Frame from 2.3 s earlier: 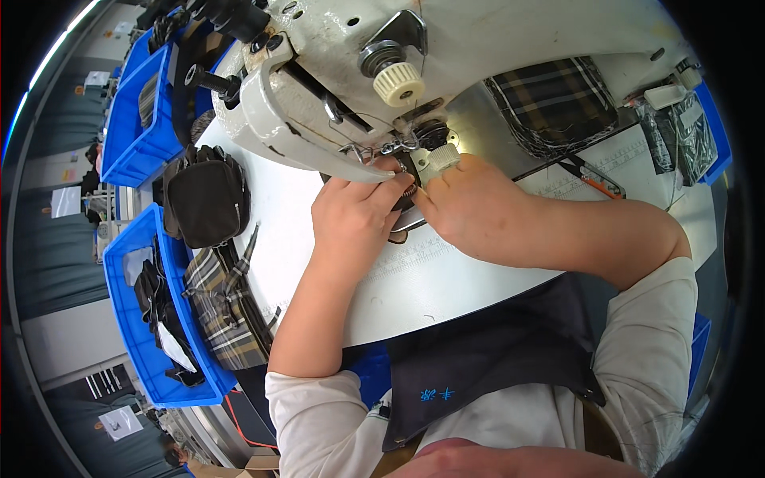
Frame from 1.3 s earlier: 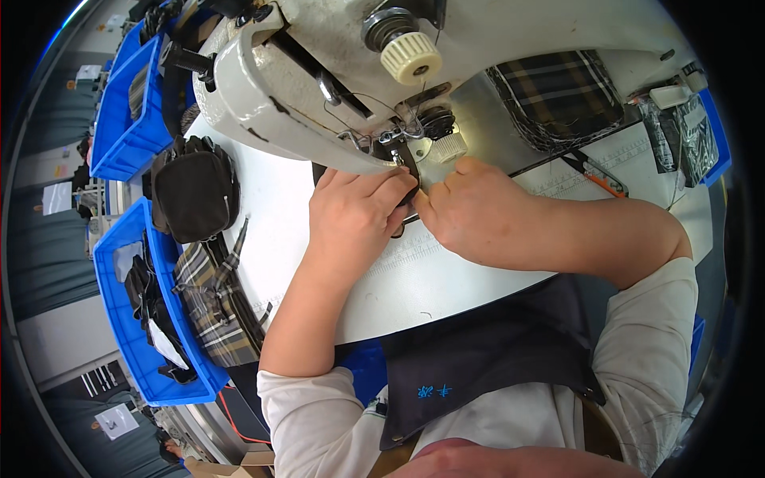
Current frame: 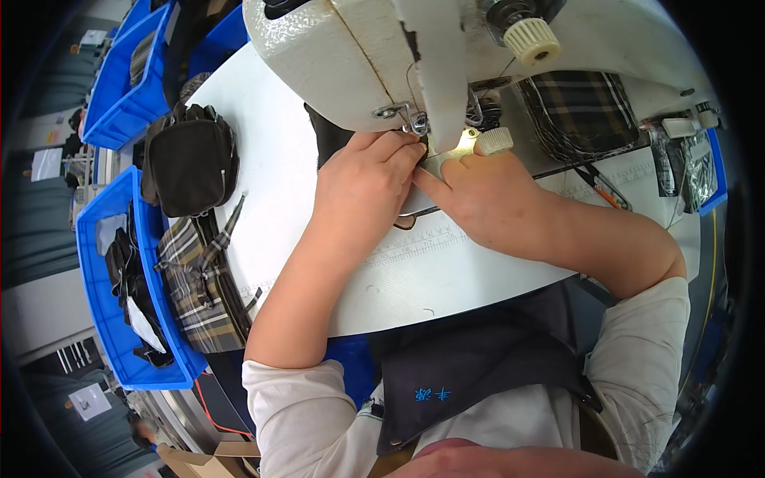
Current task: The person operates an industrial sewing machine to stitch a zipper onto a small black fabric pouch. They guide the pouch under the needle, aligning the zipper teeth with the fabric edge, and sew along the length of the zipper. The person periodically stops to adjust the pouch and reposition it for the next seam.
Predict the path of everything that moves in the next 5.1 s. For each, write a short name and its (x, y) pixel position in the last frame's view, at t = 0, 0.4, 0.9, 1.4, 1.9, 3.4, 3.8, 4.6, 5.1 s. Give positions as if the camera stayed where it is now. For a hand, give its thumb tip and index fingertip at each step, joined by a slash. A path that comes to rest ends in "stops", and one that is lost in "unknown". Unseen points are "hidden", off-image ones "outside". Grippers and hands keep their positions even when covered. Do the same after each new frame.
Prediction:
left hand: (404, 163)/(419, 147) (399, 168)/(419, 148) (406, 167)/(421, 142) (396, 164)/(414, 147) (398, 167)/(419, 147) (380, 179)/(405, 152) (395, 209)/(411, 159) (401, 164)/(404, 150) (394, 169)/(408, 149)
right hand: (448, 198)/(441, 183) (446, 197)/(444, 187) (447, 191)/(440, 180) (454, 187)/(439, 171) (447, 192)/(438, 175) (437, 205)/(415, 182) (444, 216)/(425, 192) (431, 226)/(414, 198) (430, 221)/(419, 200)

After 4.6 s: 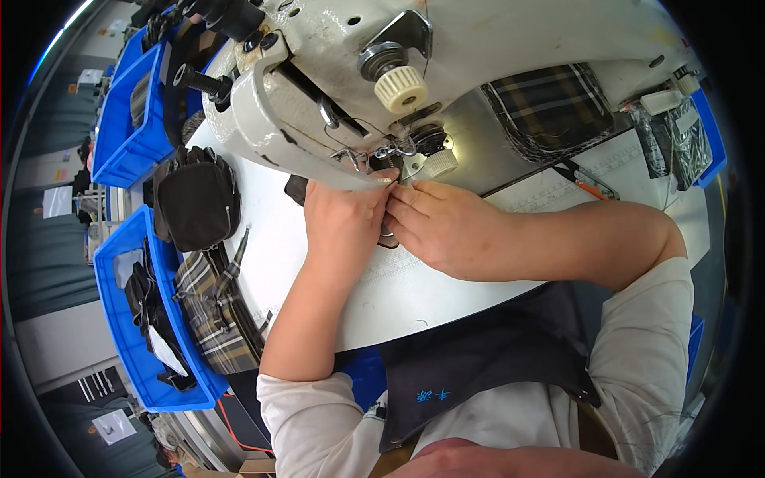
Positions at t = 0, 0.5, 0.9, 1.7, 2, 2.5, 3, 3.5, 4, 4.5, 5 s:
black zippered pouch with plaid panel: (339, 195) (334, 189) (335, 188) (342, 188) (353, 198) stops
left hand: (385, 187)/(385, 174) (379, 192)/(390, 172) (384, 191)/(397, 168) (382, 201)/(392, 183) (398, 211)/(408, 185) (395, 218)/(407, 192) (399, 213)/(409, 192) (403, 199)/(406, 179) (394, 208)/(400, 190) (399, 211)/(408, 191) (407, 209)/(413, 187)
right hand: (419, 241)/(401, 216) (418, 237)/(406, 218) (421, 232)/(411, 215) (433, 235)/(417, 212) (449, 238)/(433, 213) (443, 259)/(425, 231) (443, 260)/(422, 230) (447, 250)/(429, 226) (445, 248)/(429, 219) (447, 246)/(430, 215) (452, 247)/(433, 214)

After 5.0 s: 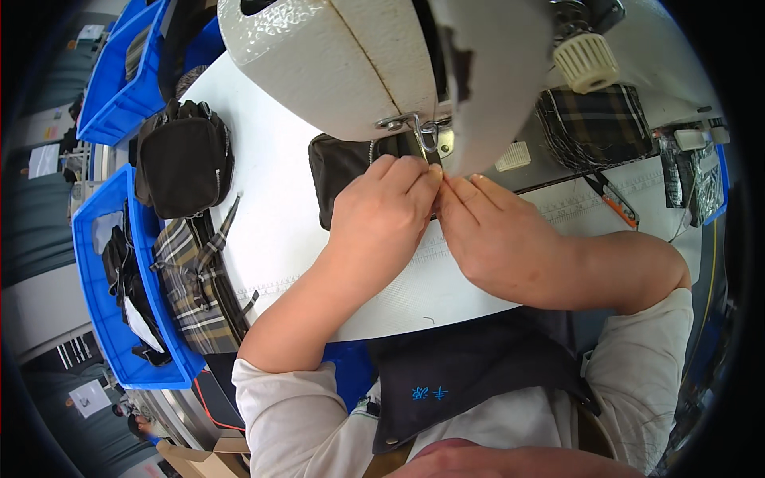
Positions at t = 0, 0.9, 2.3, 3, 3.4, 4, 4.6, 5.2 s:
black zippered pouch with plaid panel: (366, 177) (363, 172) (363, 164) (359, 153) (361, 156) (362, 160) (361, 163) (358, 157)
left hand: (425, 194)/(437, 171) (424, 177)/(434, 154) (397, 175)/(396, 147) (393, 157)/(392, 143) (393, 159)/(390, 138) (400, 162)/(410, 143) (410, 174)/(424, 157) (414, 168)/(426, 145)
right hand: (468, 241)/(453, 203) (472, 219)/(462, 194) (456, 190)/(431, 167) (445, 184)/(434, 161) (452, 181)/(429, 158) (459, 195)/(433, 173) (456, 204)/(447, 187) (461, 193)/(451, 181)

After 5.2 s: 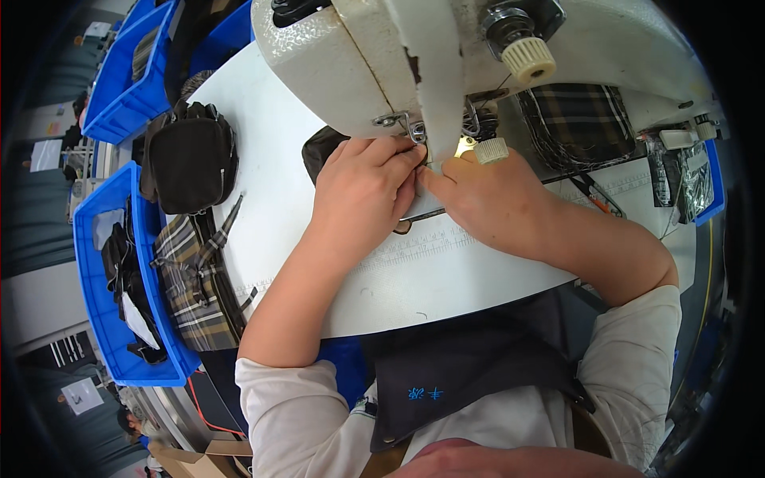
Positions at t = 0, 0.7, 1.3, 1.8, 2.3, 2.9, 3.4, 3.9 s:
left hand: (409, 171)/(420, 150) (402, 169)/(416, 152) (397, 159)/(403, 141) (398, 155)/(399, 149) (403, 162)/(406, 152) (401, 161)/(405, 148) (399, 173)/(415, 156) (400, 182)/(418, 156)
right hand: (453, 196)/(443, 184) (453, 194)/(447, 182) (454, 185)/(444, 174) (453, 185)/(448, 176) (453, 191)/(442, 181) (454, 194)/(433, 171) (455, 175)/(444, 159) (456, 172)/(446, 162)

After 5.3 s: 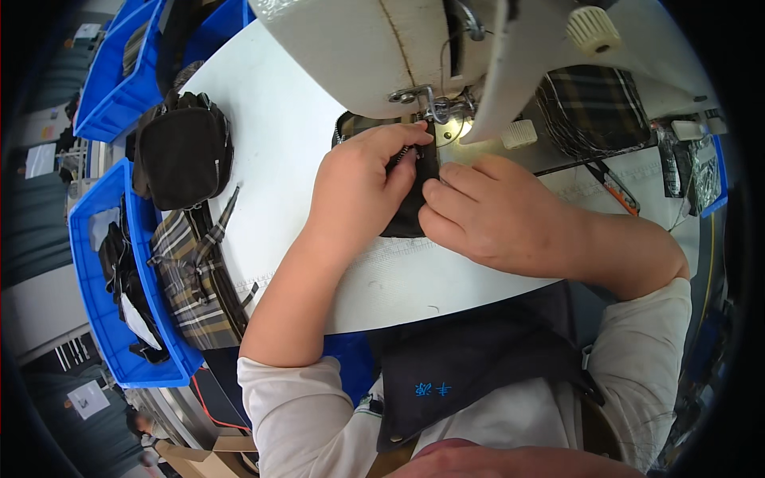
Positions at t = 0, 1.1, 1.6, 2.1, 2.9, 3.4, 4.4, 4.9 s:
black zippered pouch with plaid panel: (388, 174) (400, 179) (393, 164) (393, 156) (383, 126) (371, 135) (109, 267) (121, 288)
left hand: (402, 156)/(419, 134) (415, 175)/(434, 151) (410, 161)/(429, 139) (404, 154)/(419, 132) (399, 122)/(407, 111) (353, 109)/(343, 80) (123, 287)/(126, 285) (141, 248)/(128, 253)
right hand: (460, 223)/(451, 213) (473, 220)/(471, 210) (477, 195)/(461, 178) (474, 183)/(465, 170) (467, 164)/(446, 145) (448, 184)/(414, 164) (446, 168)/(423, 150) (444, 174)/(424, 159)

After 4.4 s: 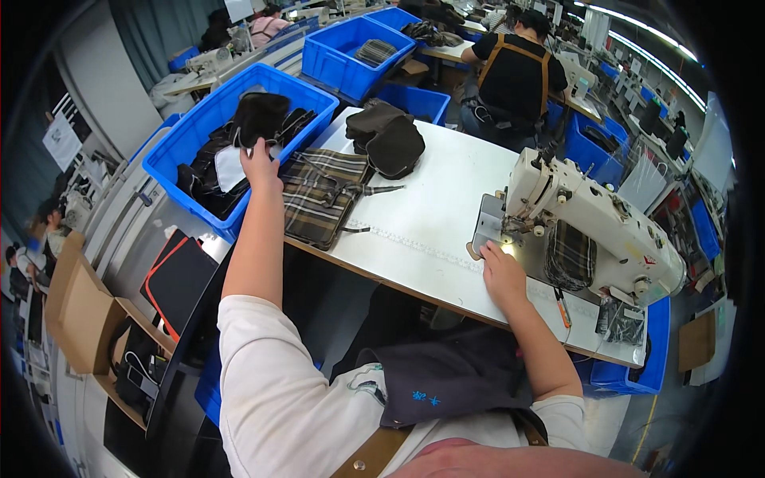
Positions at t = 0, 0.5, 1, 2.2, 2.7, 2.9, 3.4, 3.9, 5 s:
black zippered pouch with plaid panel: (261, 119) (243, 136) (247, 133) hidden hidden hidden hidden hidden hidden
small plaid fabric panel: (571, 255) (571, 255) (571, 255) (566, 253) (569, 254) (570, 255) (467, 267) (463, 265) (466, 257)
left hand: (262, 138)/(249, 140) (290, 142)/(273, 133) (228, 146)/(222, 139) (383, 134)/(373, 122) (436, 188)/(434, 183) (436, 189)/(434, 186) (448, 216)/(442, 212) (450, 231)/(451, 222) (452, 222)/(454, 214)
right hand: (485, 265)/(481, 249) (484, 265)/(481, 251) (484, 268)/(483, 254) (547, 248)/(552, 248) (561, 241)/(561, 242) (552, 256)/(554, 261) (436, 272)/(444, 252) (436, 271)/(451, 248) (455, 272)/(461, 257)

